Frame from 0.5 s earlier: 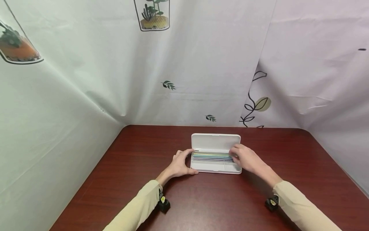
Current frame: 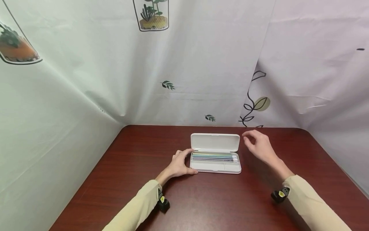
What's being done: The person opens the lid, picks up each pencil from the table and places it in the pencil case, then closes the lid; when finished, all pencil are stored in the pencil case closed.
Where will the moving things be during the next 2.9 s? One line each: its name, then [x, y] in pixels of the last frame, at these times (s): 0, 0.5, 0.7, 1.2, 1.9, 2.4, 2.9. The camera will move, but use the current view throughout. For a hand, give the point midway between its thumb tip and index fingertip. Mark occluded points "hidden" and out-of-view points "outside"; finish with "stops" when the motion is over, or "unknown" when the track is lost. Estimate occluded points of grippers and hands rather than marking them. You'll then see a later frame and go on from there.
white hinged pencil case: [215, 153] [215, 153] [215, 154] [215, 154] [215, 157] [215, 160] [216, 161]
left hand: [194, 163] [194, 163] [194, 163] [194, 163] [193, 163] [189, 151] [195, 159]
right hand: [243, 138] [236, 132] [233, 133] [232, 137] [234, 145] [235, 152] [235, 160]

